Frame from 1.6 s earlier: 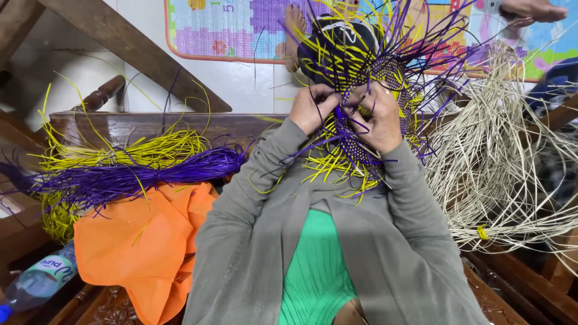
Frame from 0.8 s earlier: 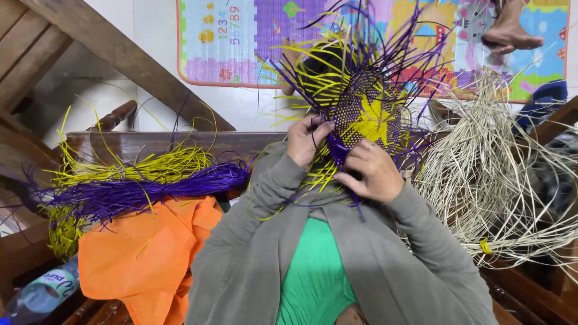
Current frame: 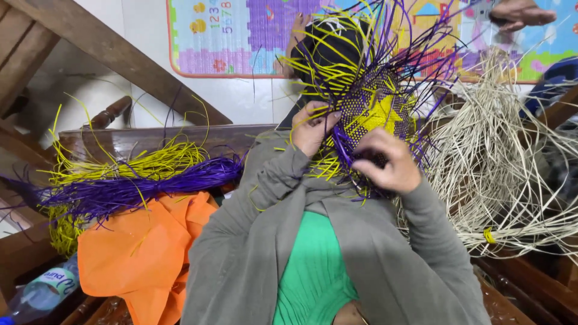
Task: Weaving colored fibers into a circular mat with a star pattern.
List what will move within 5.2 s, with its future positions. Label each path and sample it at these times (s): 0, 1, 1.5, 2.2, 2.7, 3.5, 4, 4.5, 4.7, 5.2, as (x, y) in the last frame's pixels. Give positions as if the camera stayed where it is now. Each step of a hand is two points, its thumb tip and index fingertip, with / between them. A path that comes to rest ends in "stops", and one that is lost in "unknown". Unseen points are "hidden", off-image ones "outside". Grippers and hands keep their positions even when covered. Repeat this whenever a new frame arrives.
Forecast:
left hand: (339, 116)/(331, 109) (338, 112)/(335, 111) (344, 111)/(340, 109) (337, 111)/(333, 105) (333, 113)/(330, 109) (338, 109)/(331, 107) (330, 110)/(332, 111) (331, 114)/(332, 113) (328, 108)/(331, 106) (324, 108)/(325, 103)
right hand: (352, 163)/(353, 154) (320, 145)/(318, 141) (305, 153)/(313, 154) (350, 120)/(352, 114) (331, 104)/(332, 96) (334, 90)/(335, 90) (333, 88)/(335, 88) (328, 109)/(330, 107) (325, 104)/(332, 102) (328, 103)/(330, 100)

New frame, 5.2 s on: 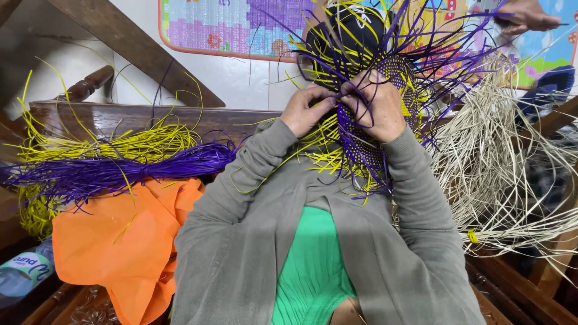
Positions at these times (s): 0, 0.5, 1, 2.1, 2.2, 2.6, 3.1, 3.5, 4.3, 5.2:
purple and yellow woven star mat: (383, 112) (383, 113) (385, 114) (386, 111) (386, 112) (385, 111) (389, 107) (393, 109) (395, 113) (386, 113)
left hand: (333, 100)/(335, 95) (342, 102)/(342, 98) (341, 99)/(340, 98) (343, 98)/(339, 100) (345, 98)/(340, 94) (339, 98)/(336, 97) (344, 104)/(339, 107) (352, 103)/(346, 98) (348, 97)/(347, 92) (337, 103)/(340, 104)
right hand: (342, 96)/(344, 93) (347, 108)/(347, 108) (353, 95)/(355, 94) (352, 96)/(357, 93) (352, 97)/(355, 93) (350, 98)/(353, 95) (347, 134)/(352, 129) (360, 115)/(360, 104) (317, 142)/(322, 139) (356, 109)/(361, 98)

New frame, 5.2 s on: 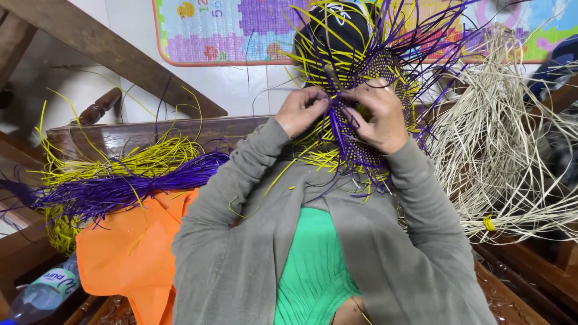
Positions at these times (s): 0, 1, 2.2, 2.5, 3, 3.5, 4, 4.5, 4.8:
left hand: (327, 102)/(331, 102) (325, 97)/(331, 93) (329, 93)/(328, 97) (327, 96)/(324, 96) (328, 93)/(329, 92) (328, 93)/(326, 91) (330, 97)/(332, 91) (329, 95)/(329, 94) (335, 92)/(332, 92)
right hand: (339, 107)/(343, 95) (334, 90)/(334, 89) (334, 85)/(336, 85) (335, 90)/(340, 87) (337, 108)/(343, 105) (337, 82)/(338, 79) (338, 92)/(345, 89) (344, 122)/(348, 110) (346, 152)/(336, 157)

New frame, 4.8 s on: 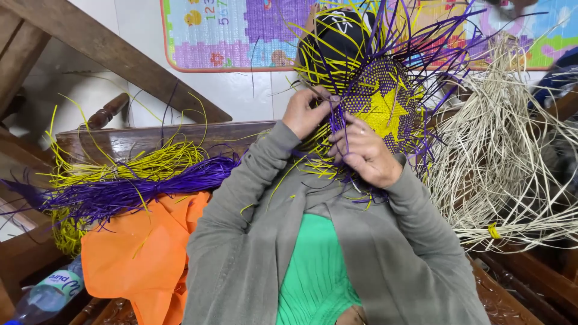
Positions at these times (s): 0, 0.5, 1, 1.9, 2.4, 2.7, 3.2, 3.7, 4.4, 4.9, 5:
purple and yellow woven star mat: (382, 110) (384, 112) (384, 112) (355, 88) (372, 104) (386, 84) (454, 105) (443, 104) (463, 120) (490, 111) (486, 110)
left hand: (336, 99)/(333, 99) (292, 88)/(293, 87) (331, 107)/(325, 107) (306, 95)/(305, 105) (337, 104)/(329, 102) (369, 94)/(364, 94) (369, 138)/(370, 134) (375, 131)/(376, 129) stops
right hand: (346, 159)/(336, 163) (339, 188)/(328, 171) (335, 191)/(331, 170) (570, 269)/(468, 246) (315, 233)/(300, 207) (357, 129)/(386, 95) (456, 160)/(462, 148) (466, 153)/(472, 141) (460, 163)/(461, 148) (480, 142)/(478, 123) (476, 143)/(474, 126)

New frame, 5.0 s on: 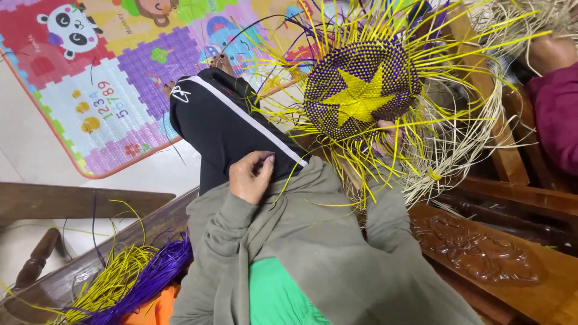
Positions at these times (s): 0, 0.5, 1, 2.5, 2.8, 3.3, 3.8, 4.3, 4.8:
purple and yellow woven star mat: (361, 92) (346, 89) (336, 87) (255, 142) (246, 147) (253, 143) stops
left hand: (271, 159)/(273, 156) (271, 159)/(273, 157) (270, 163)/(273, 158) (229, 163)/(229, 162) (231, 163)/(228, 163) (233, 160)/(225, 158) (230, 163)/(223, 161) (226, 167)/(209, 162) (234, 163)/(228, 161)
right hand: (370, 120)/(361, 108) (372, 118)/(360, 105) (369, 111)/(362, 96) (259, 201)/(237, 180) (264, 211)/(242, 201) (217, 169)/(216, 161) (215, 170)/(213, 161) (220, 166)/(222, 161) (218, 190)/(219, 185)

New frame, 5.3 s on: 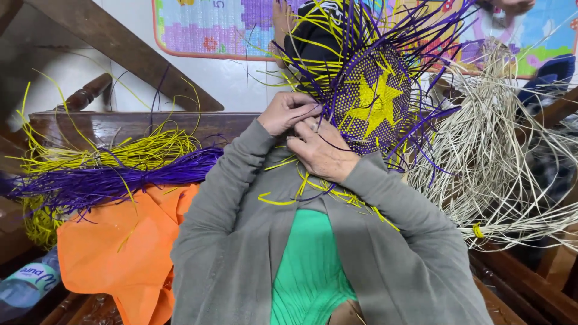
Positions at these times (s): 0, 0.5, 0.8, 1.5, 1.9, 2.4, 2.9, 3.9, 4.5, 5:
purple and yellow woven star mat: (374, 101) (375, 101) (375, 105) (376, 105) (376, 104) (375, 105) (362, 100) (353, 100) (350, 99) (349, 101)
left hand: (318, 108)/(319, 106) (320, 106)/(314, 110) (316, 112)/(310, 118) (316, 112)/(311, 116) (318, 111)/(314, 115) (317, 110)/(313, 114) (309, 115)/(304, 118) (303, 117)/(298, 122) stops
right hand: (289, 146)/(292, 145) (286, 161)/(288, 154) (288, 173)/(291, 166) (290, 172)/(288, 162) (288, 173)/(285, 162) (289, 173)/(286, 163) (366, 120)/(362, 110) (379, 105)/(367, 98) (373, 102)/(358, 94) (369, 97)/(355, 94)

